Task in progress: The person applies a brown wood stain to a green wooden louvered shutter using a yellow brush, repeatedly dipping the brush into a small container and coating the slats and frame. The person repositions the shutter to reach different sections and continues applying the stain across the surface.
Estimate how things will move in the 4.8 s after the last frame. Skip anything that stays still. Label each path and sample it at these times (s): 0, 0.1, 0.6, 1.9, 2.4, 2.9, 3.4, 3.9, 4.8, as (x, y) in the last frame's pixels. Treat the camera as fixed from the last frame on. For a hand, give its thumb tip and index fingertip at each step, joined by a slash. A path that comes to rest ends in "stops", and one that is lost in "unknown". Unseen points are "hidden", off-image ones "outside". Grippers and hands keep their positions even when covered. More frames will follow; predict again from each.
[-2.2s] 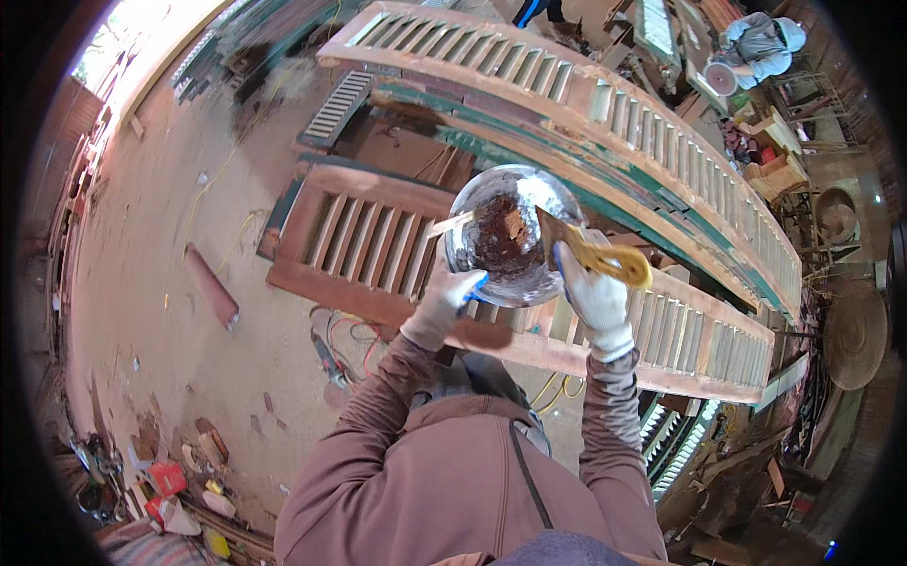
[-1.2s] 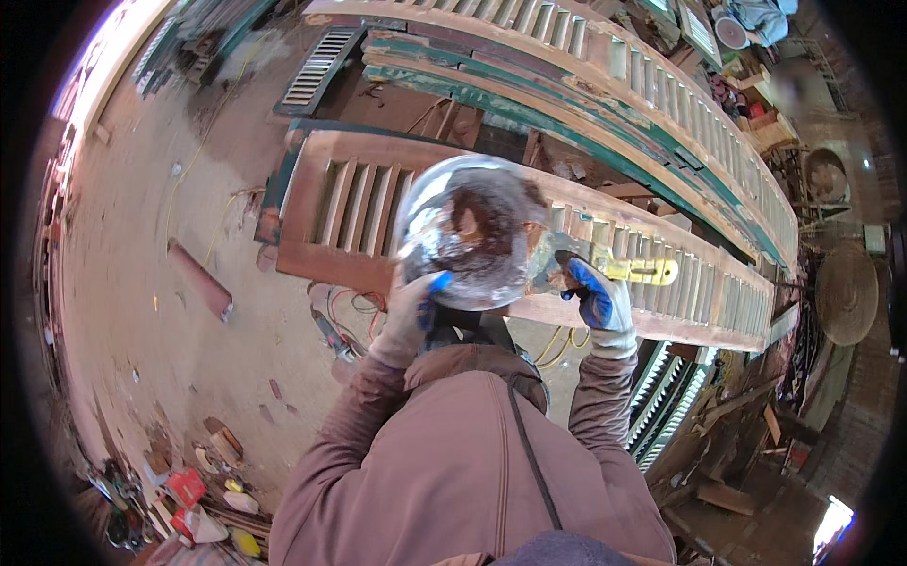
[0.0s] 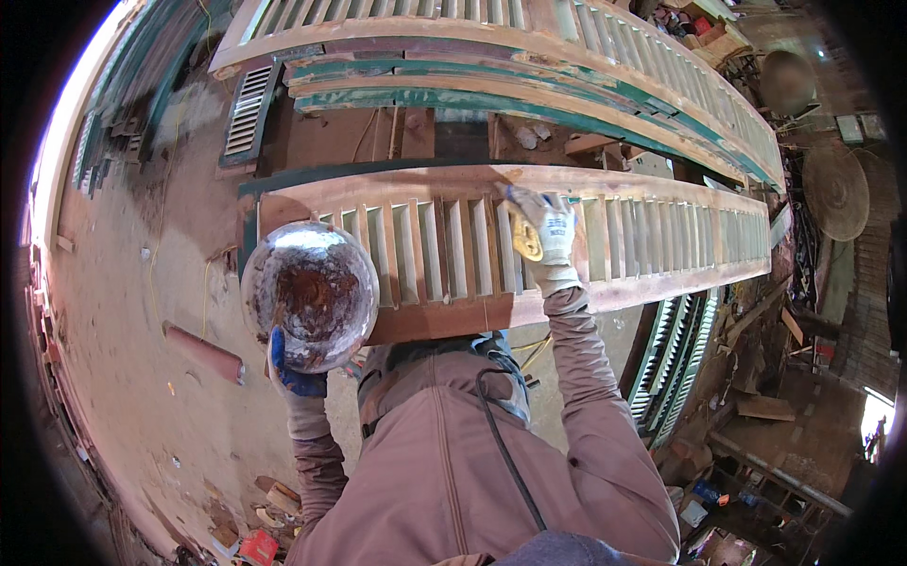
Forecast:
metal bowl of brown filler: (310, 296) (312, 296) (316, 287) (331, 276) (326, 267) (314, 289) (300, 307) stops
yellow-handled putty knife: (522, 226) (540, 216) (532, 213) (467, 246) (349, 297) (494, 237) (468, 240) (453, 232) (439, 222)
small wooden stick: (272, 337) (273, 333) (274, 326) (292, 308) (299, 325) (276, 333) (262, 348) stops
left hand: (279, 345)/(284, 322) (275, 339)/(284, 317) (275, 331)/(285, 307) (290, 322)/(297, 294) (304, 313)/(272, 285) (282, 349)/(285, 324) (264, 362)/(273, 339) stops
right hand: (514, 209)/(515, 188) (527, 201)/(530, 180) (530, 203)/(526, 180) (447, 230)/(443, 204) (349, 294)/(349, 274) (457, 246)/(450, 220) (464, 226)/(457, 207) (442, 220)/(431, 200) (418, 217)/(411, 195)

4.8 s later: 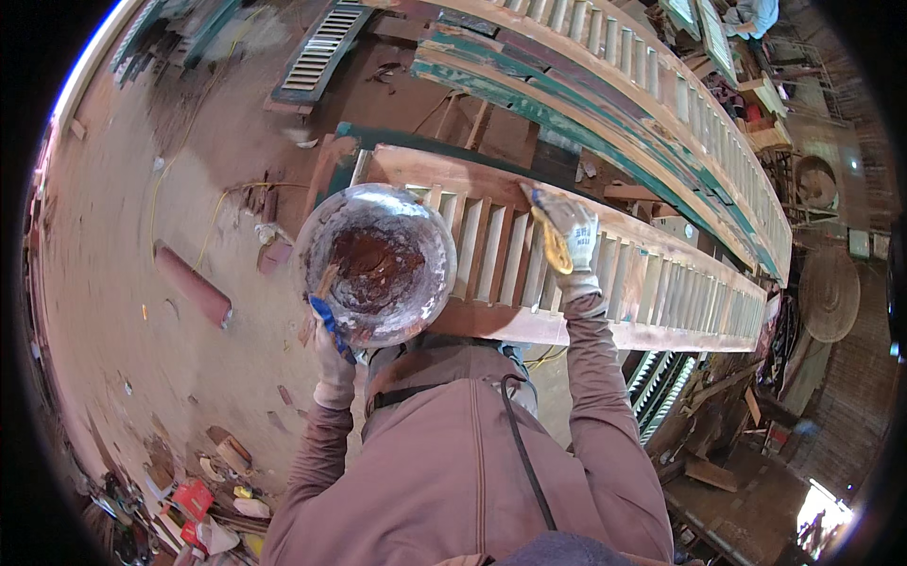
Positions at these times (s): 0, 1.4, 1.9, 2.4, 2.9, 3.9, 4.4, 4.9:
metal bowl of brown filler: (376, 265) (355, 273) (325, 290) (320, 297) (321, 296) (320, 302) (314, 307) (304, 302)
yellow-handled putty knife: (548, 231) (488, 253) (479, 226) (475, 237) (521, 232) (435, 218) (430, 238) (407, 266)
small wooden stick: (319, 300) (311, 322) (285, 339) (280, 348) (281, 344) (284, 356) (283, 363) (274, 356)
left hand: (320, 306)/(336, 285) (317, 337)/(325, 315) (301, 352)/(292, 330) (310, 360)/(282, 342) (315, 356)/(278, 342) (293, 369)/(288, 348) (296, 370)/(284, 352) (302, 362)/(274, 352)
right hand: (532, 219)/(530, 198) (454, 274)/(443, 249) (472, 213)/(472, 190) (474, 218)/(469, 197) (508, 217)/(502, 197) (433, 205)/(420, 188) (424, 218)/(407, 200) (401, 246)/(385, 231)

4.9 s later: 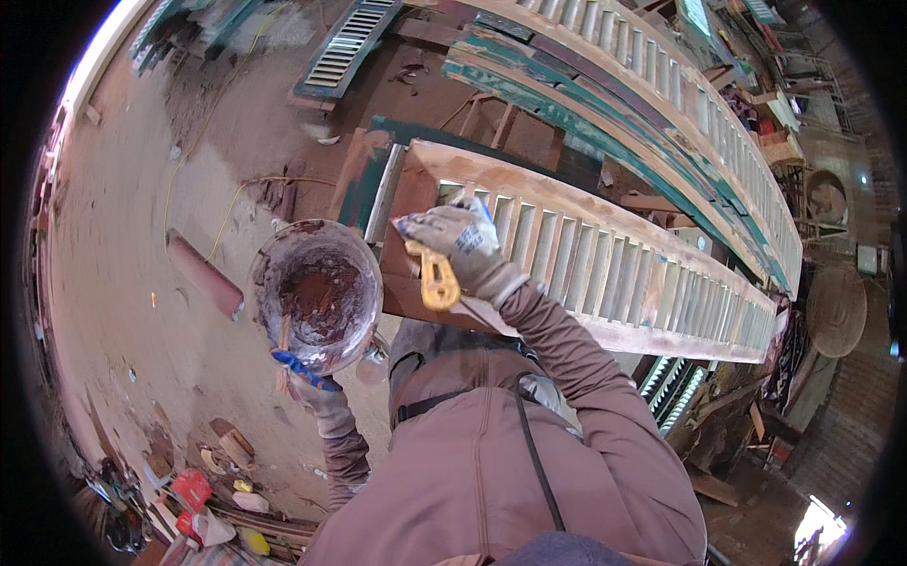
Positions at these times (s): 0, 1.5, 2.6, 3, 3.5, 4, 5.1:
metal bowl of brown filler: (317, 296) (321, 320) (339, 326) (339, 334) (330, 332) (325, 336) (306, 305)
yellow-handled putty knife: (428, 263) (553, 243) (496, 261) (431, 300) (446, 283) (432, 301) (456, 249)
small wooden stick: (283, 350) (290, 380) (315, 386) (318, 392) (309, 391) (303, 394) (281, 367)
left hand: (312, 357)/(283, 346) (301, 390)/(288, 368) (317, 399)/(318, 384) (316, 406)/(324, 395) (319, 404)/(320, 390) (317, 408)/(303, 395) (284, 384)/(280, 359)
right hand: (422, 243)/(406, 227) (555, 218)/(542, 209) (461, 269)/(449, 248) (422, 285)/(409, 266) (431, 274)/(416, 261) (427, 282)/(413, 268) (453, 226)/(426, 204)

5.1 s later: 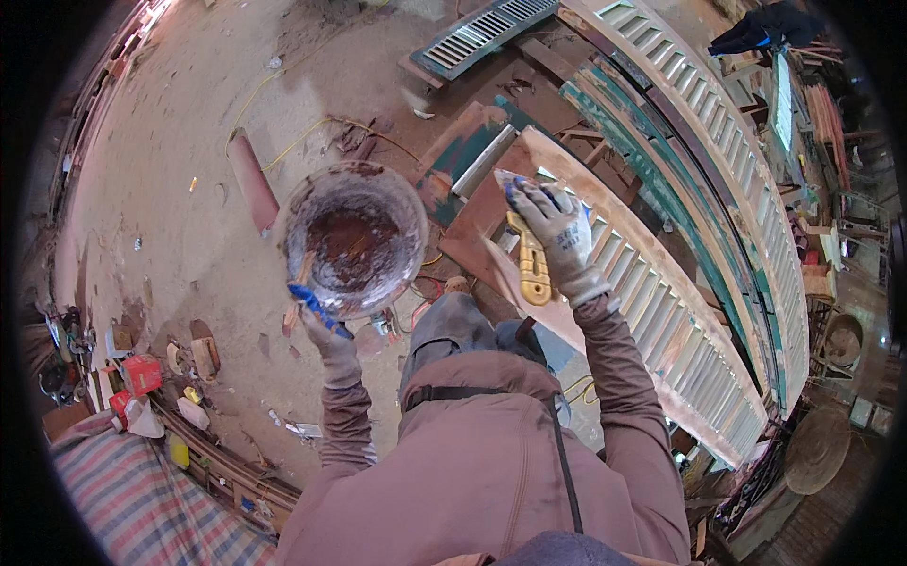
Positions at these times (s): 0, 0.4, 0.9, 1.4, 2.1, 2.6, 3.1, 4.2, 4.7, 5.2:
metal bowl of brown filler: (353, 239) (330, 286) (333, 305) (337, 296) (342, 293) (353, 283) (315, 302) (613, 397) (552, 372) (517, 313)
yellow-handled putty knife: (526, 241) (531, 134) (481, 185) (515, 106) (523, 120) (480, 129) (450, 206) (586, 406) (615, 428) (639, 414)
small wooden stick: (300, 287) (294, 336) (306, 356) (314, 348) (319, 346) (325, 328) (294, 352) (557, 417) (498, 375) (449, 320)
left hand: (297, 303)/(302, 280) (310, 350)/(293, 343) (330, 368)/(309, 368) (339, 359)/(315, 357) (327, 357)/(325, 350) (321, 337)/(328, 326) (298, 363)/(295, 352) (570, 422)/(563, 367) (506, 407)/(502, 373) (453, 331)/(468, 299)
right hand: (530, 219)/(516, 188) (525, 134)/(517, 103) (471, 177)/(449, 170) (495, 123)/(488, 125) (512, 125)/(522, 127) (471, 130)/(474, 135) (431, 245)/(442, 227) (590, 400)/(608, 381) (594, 432)/(600, 416) (642, 419)/(654, 408)

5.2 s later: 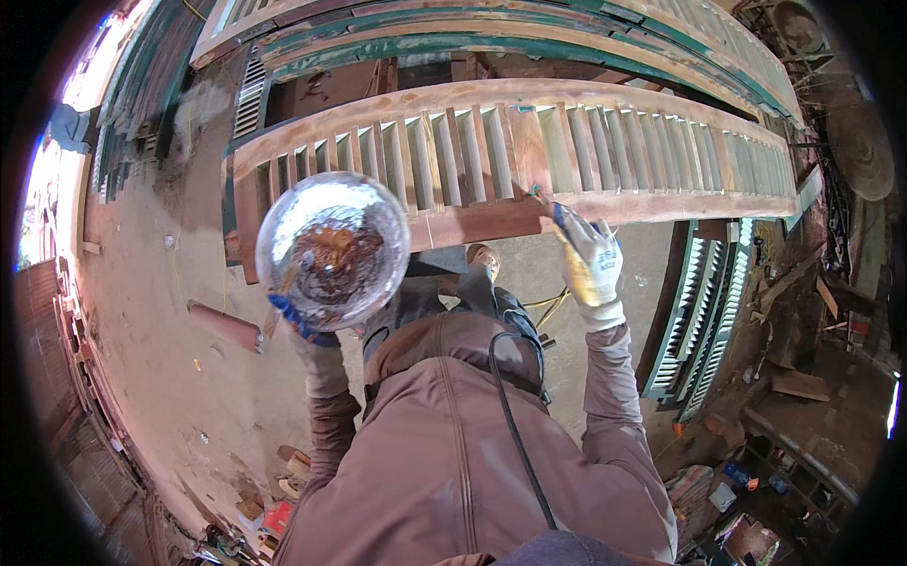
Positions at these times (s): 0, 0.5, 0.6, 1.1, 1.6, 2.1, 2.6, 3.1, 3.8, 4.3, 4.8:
metal bowl of brown filler: (333, 250) (286, 268) (280, 272) (248, 293) (249, 302) (254, 300) (257, 310) (270, 308) (277, 295) (292, 325) (294, 343)
yellow-handled putty knife: (553, 229) (568, 247) (561, 238) (564, 252) (546, 159) (553, 146) (552, 160) (557, 154) (572, 158) (316, 195) (351, 189)
small wooden stick: (281, 300) (250, 319) (245, 322) (230, 345) (233, 356) (238, 354) (243, 368) (252, 365) (254, 353) (291, 379) (300, 391)
left hand: (283, 305)/(289, 275) (256, 328)/(250, 308) (250, 333)/(245, 312) (237, 303)/(204, 293) (203, 295)/(203, 281) (199, 297)/(213, 276) (203, 304)/(217, 281) (205, 310)/(217, 286) (253, 356)/(259, 328) (285, 385)/(287, 357) (295, 395)/(295, 372)
right hand: (564, 232)/(562, 209) (565, 231)/(560, 209) (558, 222)/(550, 202) (551, 239)/(540, 219) (545, 140)/(541, 124) (543, 128)/(536, 113) (541, 143)/(532, 129) (538, 156)/(525, 137) (561, 140)/(528, 132) (308, 183)/(278, 184) (341, 175)/(323, 181)

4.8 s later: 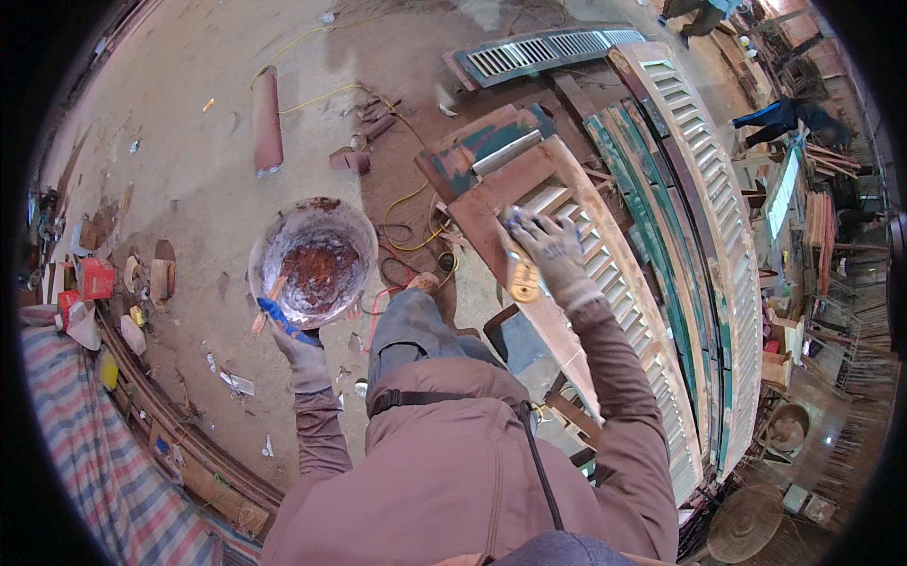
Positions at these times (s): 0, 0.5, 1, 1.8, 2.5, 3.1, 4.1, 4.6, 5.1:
metal bowl of brown filler: (313, 263) (393, 230) (508, 278) (588, 386) (490, 257) (499, 259) (491, 254) (488, 260) (480, 256)
yellow-handled putty knife: (517, 259) (591, 251) (572, 332) (577, 401) (570, 444) (574, 432) (610, 407) (610, 394) (620, 390)
small wooden stick: (269, 303) (323, 257) (419, 291) (550, 355) (434, 229) (448, 232) (441, 226) (437, 232) (425, 229)
left hand: (263, 304)/(281, 279) (317, 266)/(330, 242) (412, 275)/(419, 240) (557, 368)/(578, 311) (433, 236)/(451, 219) (440, 232)/(466, 226) (438, 235)/(453, 219) (434, 231)/(453, 221) (421, 231)/(442, 220)
right hand: (527, 242)/(512, 222) (595, 236)/(571, 219) (545, 319)/(553, 304) (570, 378)/(577, 372) (577, 431)/(595, 424) (581, 417)/(595, 408) (619, 390)/(634, 384) (616, 375)/(626, 367) (622, 375)/(632, 367)

